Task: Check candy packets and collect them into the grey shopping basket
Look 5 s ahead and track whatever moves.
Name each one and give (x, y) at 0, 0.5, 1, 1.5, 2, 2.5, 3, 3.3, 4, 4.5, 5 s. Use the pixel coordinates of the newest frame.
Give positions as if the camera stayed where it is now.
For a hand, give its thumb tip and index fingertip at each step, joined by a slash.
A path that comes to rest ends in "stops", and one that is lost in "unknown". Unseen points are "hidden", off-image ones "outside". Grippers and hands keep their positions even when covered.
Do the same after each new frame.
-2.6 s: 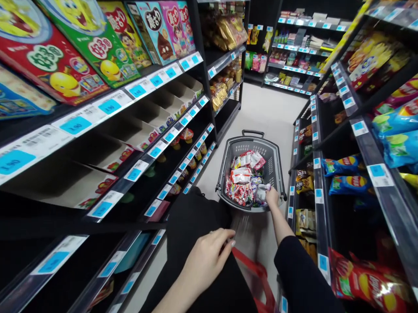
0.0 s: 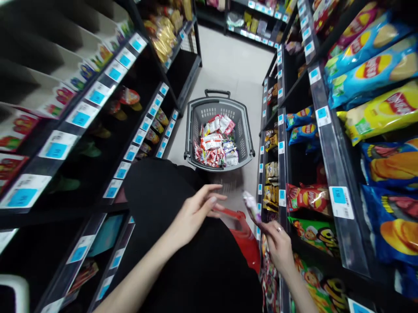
purple grape candy packet: (252, 207) (258, 280) (214, 200) (225, 208) (227, 215) (224, 214) (230, 201) (232, 208) (225, 213) (228, 216) (224, 209)
left hand: (217, 193)/(222, 190) (227, 249)/(244, 212) (214, 222)/(217, 195) (199, 220)/(193, 176) (212, 214)/(210, 217) (210, 209)/(208, 203) (209, 199)/(200, 213) (208, 197)/(199, 212) (215, 238)/(223, 202) (215, 223)/(209, 196) (207, 209)/(206, 212)
right hand: (265, 229)/(260, 225) (261, 249)/(257, 264) (252, 207)/(253, 186) (246, 216)/(253, 188) (252, 212)/(251, 216) (252, 208)/(249, 204) (257, 200)/(258, 207) (259, 205)/(264, 217) (253, 209)/(258, 181) (254, 214)/(252, 214) (249, 203)/(249, 204)

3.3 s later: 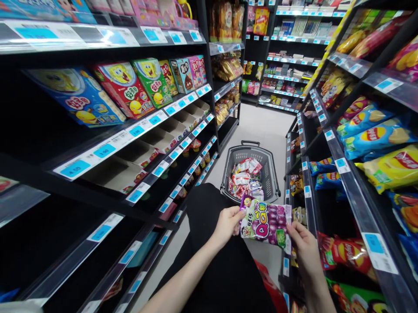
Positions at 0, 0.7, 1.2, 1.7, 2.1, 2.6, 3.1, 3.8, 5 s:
purple grape candy packet: (265, 223) (261, 223) (263, 226) (260, 220) (262, 221) (270, 222) (273, 224) (271, 266) (261, 225)
left hand: (249, 209)/(240, 222) (256, 235)/(259, 215) (253, 229)/(250, 209) (248, 216)/(248, 219) (244, 219)/(250, 214) (253, 215)/(245, 229) (252, 222)/(256, 222) (261, 278)/(269, 255) (245, 219)/(244, 224)
right hand: (287, 224)/(292, 239) (283, 226)/(286, 205) (284, 228)/(281, 228) (279, 220)/(278, 223) (286, 219)/(279, 216) (288, 218)/(293, 224) (300, 229)/(296, 224) (284, 228)/(267, 214) (283, 231)/(281, 236)

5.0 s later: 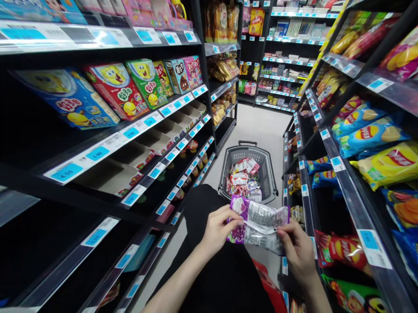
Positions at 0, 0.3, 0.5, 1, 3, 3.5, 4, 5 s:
purple grape candy packet: (259, 225) (255, 225) (254, 228) (257, 195) stops
purple grape candy packet: hidden hidden hidden hidden hidden hidden (298, 279) (256, 229)
left hand: (242, 220)/(241, 225) (241, 215)/(237, 217) (238, 215)/(236, 199) (231, 204)/(233, 203) (239, 202)/(235, 202) (240, 202)/(236, 203) (254, 220)/(257, 220) (246, 221)/(235, 192)
right hand: (280, 230)/(278, 235) (274, 223)/(277, 227) (274, 220)/(274, 219) (260, 187)/(261, 186) unknown

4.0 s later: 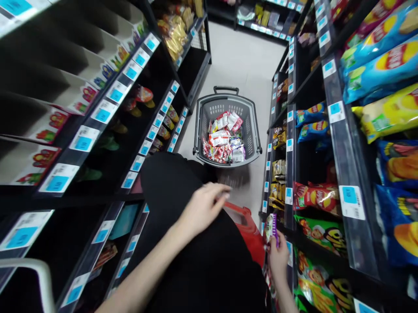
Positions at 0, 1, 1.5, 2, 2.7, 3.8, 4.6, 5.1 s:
purple grape candy packet: (272, 229) (227, 212) (239, 224) (239, 224) (246, 216) (232, 217) (244, 223) (236, 225)
left hand: (228, 195)/(232, 192) (211, 210)/(199, 165) (229, 236)/(231, 206) (225, 218)/(219, 227) (207, 241)/(232, 202) (219, 217)/(237, 215) (226, 220)/(225, 221) (220, 213)/(216, 210)
right hand: (274, 230)/(272, 228) (257, 221)/(260, 198) (267, 230)/(266, 222) (268, 220)/(266, 223) (272, 220)/(270, 208) (252, 235)/(258, 222) (270, 222)/(265, 222) (264, 220)/(263, 217)

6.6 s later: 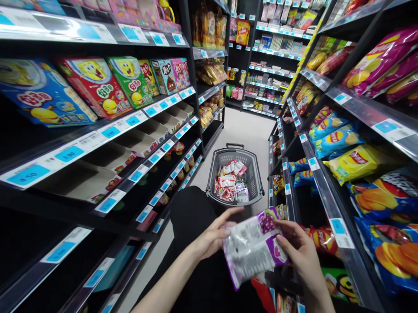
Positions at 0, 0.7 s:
purple grape candy packet: (255, 247) (247, 217)
left hand: (233, 235)/(242, 210) (240, 220)/(242, 214)
right hand: (276, 235)/(274, 224) (260, 241)/(264, 217)

